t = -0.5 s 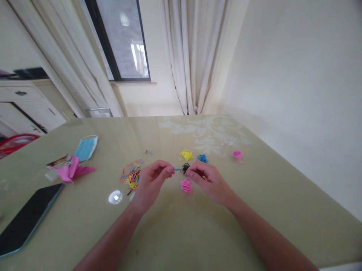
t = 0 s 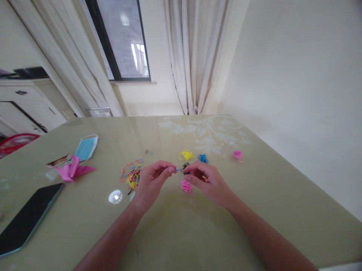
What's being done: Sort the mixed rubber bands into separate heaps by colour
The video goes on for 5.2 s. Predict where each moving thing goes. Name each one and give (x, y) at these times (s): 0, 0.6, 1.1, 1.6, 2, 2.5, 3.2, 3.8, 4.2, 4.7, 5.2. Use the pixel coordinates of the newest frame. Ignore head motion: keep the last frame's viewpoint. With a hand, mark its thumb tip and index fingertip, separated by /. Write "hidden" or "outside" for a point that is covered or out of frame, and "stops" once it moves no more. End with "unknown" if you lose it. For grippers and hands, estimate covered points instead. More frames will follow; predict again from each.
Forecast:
blue rubber band: (179, 170) (183, 174) (204, 154) (204, 156) hidden hidden hidden hidden hidden hidden hidden
yellow rubber band: hidden hidden hidden hidden hidden (181, 174) (182, 172) (183, 172) (191, 158) (187, 155) hidden
left hand: (176, 167)/(175, 169) (180, 172)/(180, 174) (149, 167)/(145, 164) (147, 164)/(148, 166) (156, 160)/(157, 161) (180, 174)/(182, 174) (179, 172)/(180, 173) (173, 168)/(175, 171) (153, 166)/(153, 167) (158, 163)/(160, 166) (177, 171)/(178, 170)
right hand: (184, 176)/(183, 175) (185, 173)/(184, 179) (206, 151)/(203, 153) (206, 154)/(202, 157) (205, 153)/(201, 154) (181, 175)/(180, 177) (185, 173)/(183, 175) (187, 172)/(185, 176) (194, 159)/(192, 160) (190, 156)/(188, 159) (179, 171)/(179, 170)

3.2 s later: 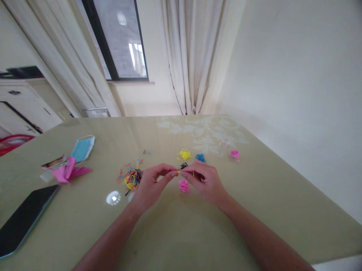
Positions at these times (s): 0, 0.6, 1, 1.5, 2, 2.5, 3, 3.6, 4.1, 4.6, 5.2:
yellow rubber band: (179, 172) (181, 172) (189, 158) (185, 155) hidden hidden hidden hidden hidden hidden hidden
pink rubber band: hidden hidden hidden hidden (176, 169) (177, 170) (177, 170) (180, 167) (182, 171) (182, 182) hidden
left hand: (177, 172)/(178, 173) (170, 168)/(172, 171) (151, 166)/(151, 167) (156, 164)/(158, 166) (174, 171)/(175, 170) (175, 172)/(176, 170) (174, 171)/(175, 170) (152, 166)/(150, 161) (148, 166)/(150, 169) (161, 165)/(163, 163) (166, 168)/(167, 170)
right hand: (182, 172)/(180, 175) (184, 171)/(183, 176) (192, 159)/(190, 160) (187, 156)/(186, 159) (177, 171)/(177, 170) (180, 170)/(178, 170) (179, 168)/(179, 170) (184, 164)/(184, 168) (183, 169)/(183, 172) (185, 182)/(182, 184) (185, 175)/(183, 177)

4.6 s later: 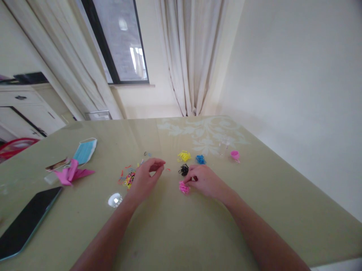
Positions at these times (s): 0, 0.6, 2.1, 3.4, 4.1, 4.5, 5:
red rubber band: (169, 170) (169, 170) (185, 167) hidden hidden hidden hidden
left hand: (162, 166)/(163, 165) (166, 170)/(167, 172) (155, 166)/(155, 159) (149, 163)/(152, 163) (172, 169)/(172, 166) (176, 171)/(176, 169) (176, 173)/(175, 170)
right hand: (185, 183)/(182, 185) (186, 176)/(183, 178) (187, 166)/(186, 167) (206, 159)/(213, 167) (178, 174)/(182, 178) (179, 174)/(179, 175) (182, 173)/(182, 176)

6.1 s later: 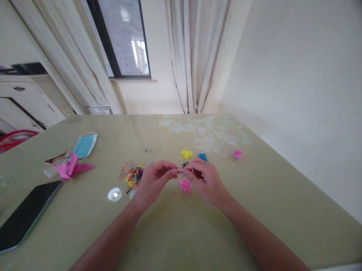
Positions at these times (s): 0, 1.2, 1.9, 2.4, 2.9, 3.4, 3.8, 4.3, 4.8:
yellow rubber band: (180, 170) (191, 159) hidden hidden hidden hidden hidden hidden hidden
blue rubber band: hidden hidden (176, 166) (183, 167) (202, 154) hidden hidden hidden hidden
blue rubber band: (150, 151) (150, 151) (150, 151) (150, 151) (150, 151) (156, 156) (163, 161) (173, 168) (181, 170)
left hand: (179, 170)/(177, 169) (149, 161)/(150, 163) (176, 165)/(173, 163) (184, 165)/(181, 166) (201, 154)/(204, 154) (150, 152)/(155, 153) (164, 151)/(164, 151) (173, 169)/(172, 164) (181, 172)/(179, 169)
right hand: (184, 170)/(182, 175) (191, 160)/(191, 165) (199, 154)/(197, 159) (202, 152)/(200, 157) (209, 147)/(206, 152) (205, 149)/(202, 154) (202, 151)/(200, 157) (185, 167)/(185, 169) (185, 169)/(181, 171)

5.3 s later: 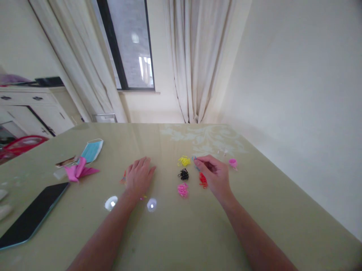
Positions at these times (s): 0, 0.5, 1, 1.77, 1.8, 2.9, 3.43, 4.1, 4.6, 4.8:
black rubber band: hidden hidden (171, 168) (178, 174) (178, 174) (187, 169) hidden hidden hidden hidden
left hand: (153, 167)/(152, 161) (149, 166)/(151, 168) (169, 169)/(169, 168) (175, 174)/(176, 174) (175, 174)/(176, 175) (150, 175)/(150, 178) (176, 176)/(176, 176) (176, 176)/(176, 175) stops
right hand: (196, 161)/(193, 162) (202, 162)/(199, 165) (193, 164)/(190, 163) (181, 172)/(180, 176) (182, 172)/(180, 176) (189, 167)/(185, 169) (173, 181)/(175, 176) (176, 178)/(176, 177) (179, 176)/(174, 175) (181, 176)/(178, 175)

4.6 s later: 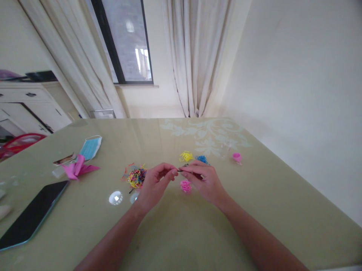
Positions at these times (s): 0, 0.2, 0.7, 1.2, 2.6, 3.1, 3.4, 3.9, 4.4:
black rubber band: (179, 171) (181, 172) (188, 166) (189, 167) hidden hidden hidden hidden hidden
pink rubber band: hidden hidden hidden hidden (179, 171) (179, 172) (179, 172) (183, 169) (188, 178)
left hand: (177, 170)/(177, 174) (176, 170)/(177, 174) (146, 172)/(145, 175) (150, 163)/(151, 165) (176, 171)/(178, 170) (177, 171)/(177, 173) (177, 171)/(177, 173) (153, 171)/(154, 173) (153, 171)/(154, 173)
right hand: (182, 172)/(177, 171) (184, 172)/(181, 171) (191, 166)/(188, 165) (192, 168)/(188, 166) (181, 173)/(179, 175) (182, 173)/(181, 178) (183, 173)/(181, 178) (187, 170)/(183, 171) (191, 178)/(187, 181)

